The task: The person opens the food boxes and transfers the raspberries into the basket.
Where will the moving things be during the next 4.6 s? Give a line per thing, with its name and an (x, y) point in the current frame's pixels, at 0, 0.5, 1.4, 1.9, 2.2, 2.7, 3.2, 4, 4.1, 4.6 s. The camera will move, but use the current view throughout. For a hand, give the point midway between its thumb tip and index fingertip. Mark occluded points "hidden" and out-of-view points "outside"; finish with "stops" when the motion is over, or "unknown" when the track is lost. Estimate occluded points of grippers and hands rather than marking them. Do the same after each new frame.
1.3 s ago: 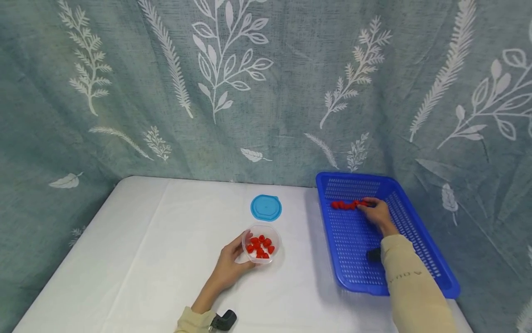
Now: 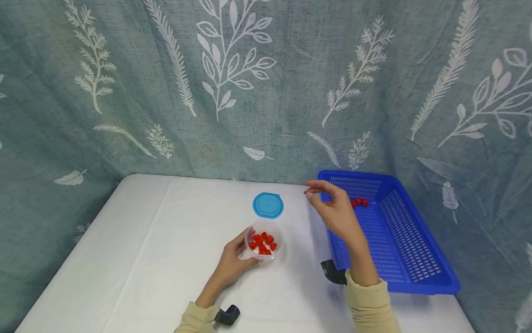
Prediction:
red raspberry: hidden hidden hidden hidden (263, 249) (263, 246) (271, 241) (301, 226) (308, 217) (336, 187)
right hand: (311, 189) (274, 236) (270, 246) (267, 243) (268, 244) (270, 241) (275, 241) (303, 226) (309, 219) (339, 186)

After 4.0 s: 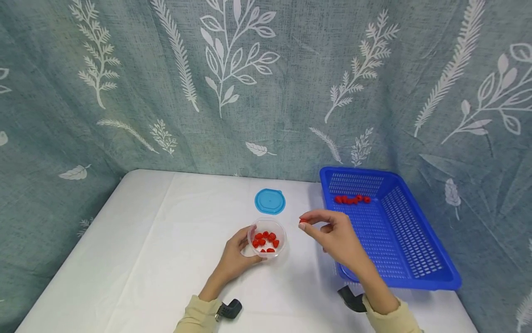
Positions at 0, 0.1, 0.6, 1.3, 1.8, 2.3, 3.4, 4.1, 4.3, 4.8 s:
red raspberry: (303, 221) (310, 212) (338, 183) (354, 177) (362, 183) (363, 194) (362, 205) stops
right hand: (305, 221) (311, 214) (341, 183) (355, 176) (364, 183) (366, 193) (364, 205) (360, 184) (348, 178) (308, 201)

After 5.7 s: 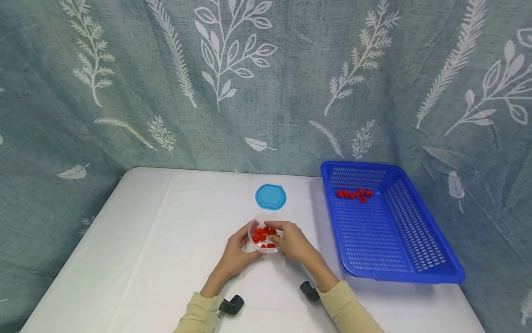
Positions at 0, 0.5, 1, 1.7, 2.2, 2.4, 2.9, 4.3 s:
right hand: (272, 228) (272, 233) (273, 236) (273, 239) (273, 240) (274, 239) (273, 238) (277, 230)

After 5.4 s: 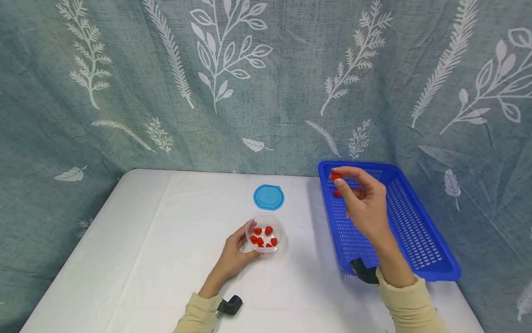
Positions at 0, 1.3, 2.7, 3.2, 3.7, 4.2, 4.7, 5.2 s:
red raspberry: (337, 177) (333, 190) hidden hidden hidden hidden hidden hidden
right hand: (339, 176) (334, 190) (323, 172) (286, 206) (273, 227) stops

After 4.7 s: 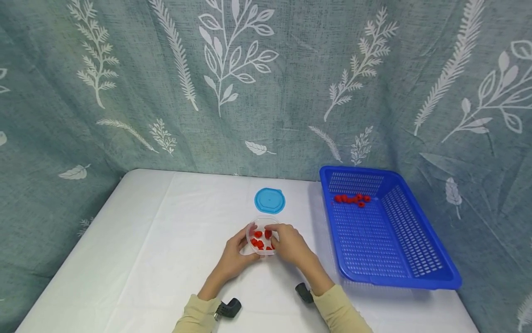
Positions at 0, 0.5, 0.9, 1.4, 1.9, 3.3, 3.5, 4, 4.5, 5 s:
red raspberry: hidden hidden (267, 241) (267, 241) (268, 238) (298, 205) (311, 190) (340, 164) (344, 177) (335, 202)
right hand: (273, 231) (273, 232) (272, 240) (271, 240) (272, 237) (302, 206) (316, 191) (342, 166) (345, 178) (339, 202)

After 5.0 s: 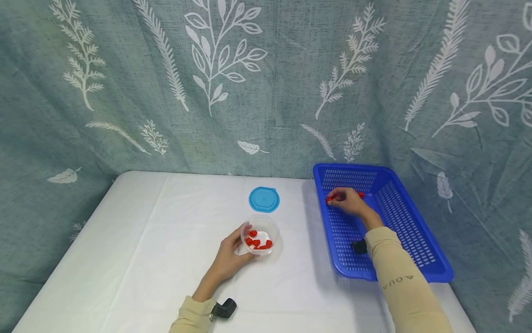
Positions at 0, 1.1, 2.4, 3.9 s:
right hand: (333, 199) (332, 197) (267, 231) (263, 242)

